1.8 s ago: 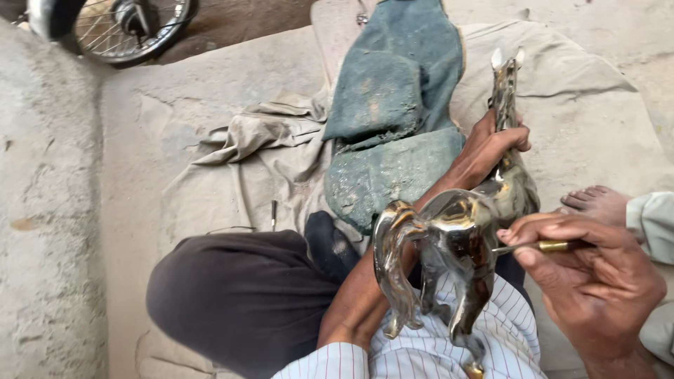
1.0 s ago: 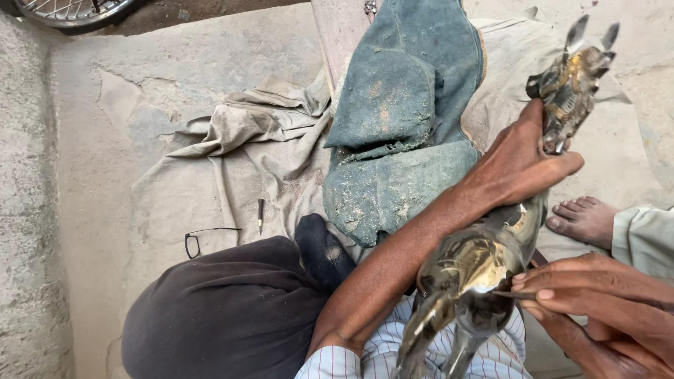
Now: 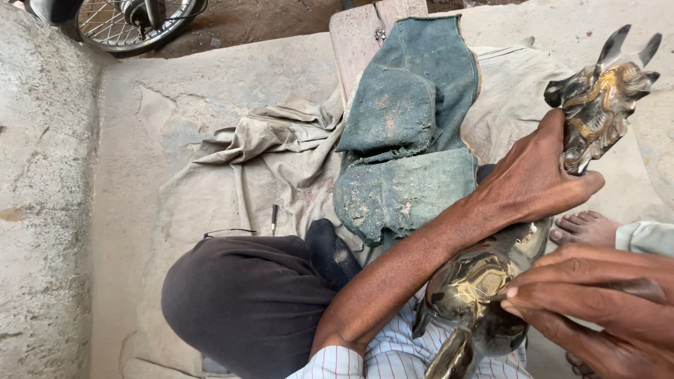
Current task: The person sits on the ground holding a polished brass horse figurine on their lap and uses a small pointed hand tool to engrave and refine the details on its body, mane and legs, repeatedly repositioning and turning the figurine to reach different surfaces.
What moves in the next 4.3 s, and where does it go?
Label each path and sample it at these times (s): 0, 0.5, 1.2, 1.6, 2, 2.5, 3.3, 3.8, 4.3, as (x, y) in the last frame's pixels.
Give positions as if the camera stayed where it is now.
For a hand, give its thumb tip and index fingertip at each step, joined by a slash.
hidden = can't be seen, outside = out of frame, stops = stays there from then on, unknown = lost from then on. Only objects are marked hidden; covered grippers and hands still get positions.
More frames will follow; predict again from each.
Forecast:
polished brass horse figurine: (502, 260) (502, 258) (496, 248) (497, 246) (492, 239) (445, 205) (424, 185) (437, 184) (439, 185)
pointed engraving tool with brass collar: (548, 294) (551, 293) (544, 312) (539, 301) (535, 311) (467, 269) (360, 221) (364, 228) (383, 251)
left hand: (590, 178)/(560, 142) (591, 176)/(560, 137) (574, 164)/(545, 127) (573, 163)/(541, 126) (560, 153)/(531, 116) (496, 123)/(496, 85) (442, 108)/(451, 79) (461, 105)/(463, 75) (462, 109)/(465, 80)
right hand: (524, 325)/(508, 291) (526, 320)/(509, 289) (536, 325)/(540, 301) (522, 315)/(531, 286) (524, 327)/(530, 303) (457, 275)/(468, 261) (354, 229)/(347, 214) (354, 238)/(343, 222) (364, 255)/(357, 247)

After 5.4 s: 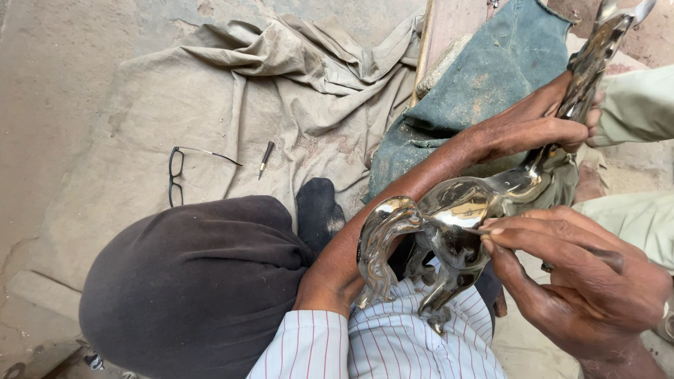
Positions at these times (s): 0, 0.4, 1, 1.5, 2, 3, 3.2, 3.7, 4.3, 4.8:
polished brass horse figurine: (502, 195) (504, 198) (525, 228) (528, 231) (540, 240) (528, 242) (528, 240) (526, 239) (523, 238) (528, 234)
pointed engraving tool with brass collar: (521, 239) (514, 270) (576, 259) (586, 243) (606, 246) (603, 255) (589, 279) (598, 286) (584, 301) (593, 279)
left hand: (582, 135)/(596, 93) (581, 136)/(595, 96) (626, 176)/(616, 132) (641, 186)/(628, 137) (650, 191)/(634, 141) (643, 193)/(626, 147) (640, 191)/(630, 142) (633, 188)/(621, 141) (634, 188)/(626, 142) (637, 187)/(630, 135)
right hand: (490, 243)/(502, 221) (486, 273)/(500, 259) (558, 275)/(567, 249) (553, 273)/(541, 239) (564, 271)/(562, 248) (564, 282)/(565, 260) (561, 293)/(576, 267) (565, 314)/(578, 268) (561, 315)/(573, 289) (563, 294)/(581, 266)

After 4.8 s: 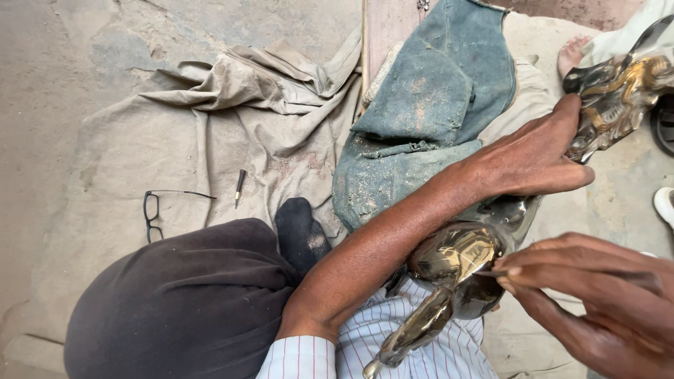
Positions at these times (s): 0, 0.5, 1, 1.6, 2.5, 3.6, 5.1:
polished brass horse figurine: (490, 228) (490, 227) (492, 228) (459, 205) (437, 157) (393, 179) (393, 176)
pointed engraving tool with brass collar: (532, 275) (543, 244) (545, 255) (545, 235) (558, 226) (532, 113) (544, 109)
left hand: (579, 170)/(568, 117) (586, 170)/(572, 124) (584, 168)/(574, 125) (516, 148)/(492, 100) (323, 98)/(307, 107) (340, 70)/(324, 67) (355, 64)/(334, 57)
right hand: (510, 292)/(516, 264) (511, 281)/(492, 250) (519, 282)/(509, 264) (538, 240)/(540, 237) (536, 236)/(540, 228) (515, 108)/(524, 106) (523, 109)/(531, 99)

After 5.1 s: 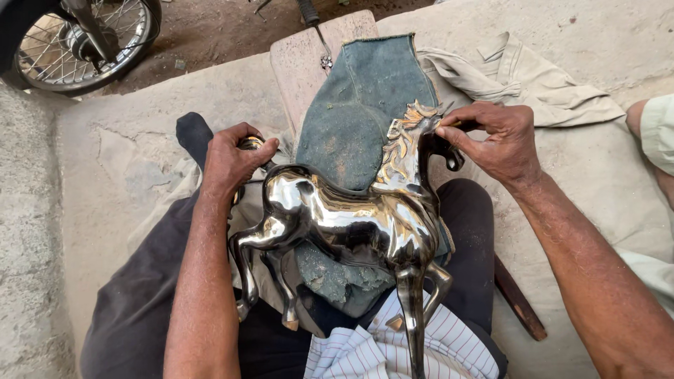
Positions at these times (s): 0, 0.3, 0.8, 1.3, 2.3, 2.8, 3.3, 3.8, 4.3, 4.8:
polished brass horse figurine: (353, 226) (352, 226) (349, 226) (350, 226) (350, 248) stops
pointed engraving tool with brass collar: (463, 125) (461, 126) (461, 131) (455, 128) (446, 163) (444, 164) (446, 183) (460, 203) (464, 216) (472, 229)
left hand: (275, 144)/(261, 141) (273, 146)/(259, 146) (274, 145)/(261, 144) (272, 145)/(261, 144) (248, 185)/(237, 187) stops
right hand: (442, 132)/(445, 121) (440, 132)/(442, 122) (444, 142)/(448, 133) (440, 140)/(443, 132) (431, 161)/(435, 154) (429, 162)/(433, 154) (434, 186)/(454, 202) (443, 207)/(448, 202) (450, 214)/(454, 206) (452, 229)/(461, 226)

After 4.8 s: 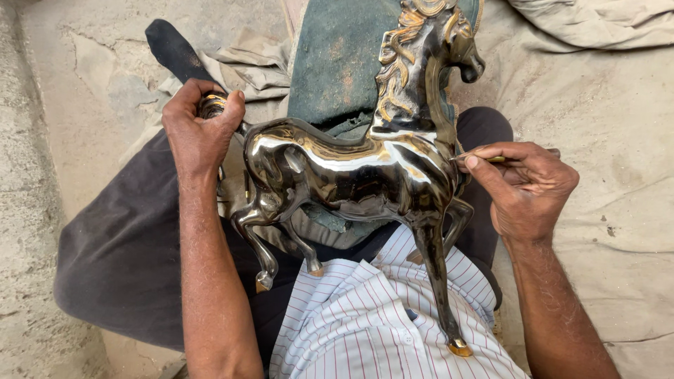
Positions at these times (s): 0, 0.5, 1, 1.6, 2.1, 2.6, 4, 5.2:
pointed engraving tool with brass collar: (495, 159) (496, 178) (489, 208) (484, 218) (479, 236) (480, 257) (471, 73) (475, 108)
right hand: (471, 158)/(482, 155) (475, 175)/(484, 174) (473, 200)/(481, 196) (467, 211)/(475, 205) (461, 230)/(469, 225) (460, 261)/(467, 255) (455, 71)/(463, 57) (455, 109)/(456, 102)

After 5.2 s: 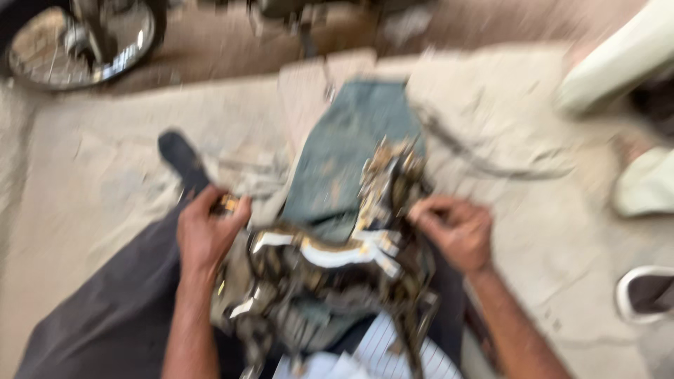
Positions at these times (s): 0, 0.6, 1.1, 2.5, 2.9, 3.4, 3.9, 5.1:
pointed engraving tool with brass collar: (434, 215) (437, 215) (434, 213) (449, 255) (449, 252) (452, 268) (453, 289) (449, 303)
right hand: (419, 215)/(420, 210) (417, 216)/(417, 209) (418, 214)/(422, 209) (436, 255)/(441, 248) (435, 253)/(440, 245) (437, 265)/(443, 259) (441, 283)/(448, 276) (438, 297)/(444, 288)

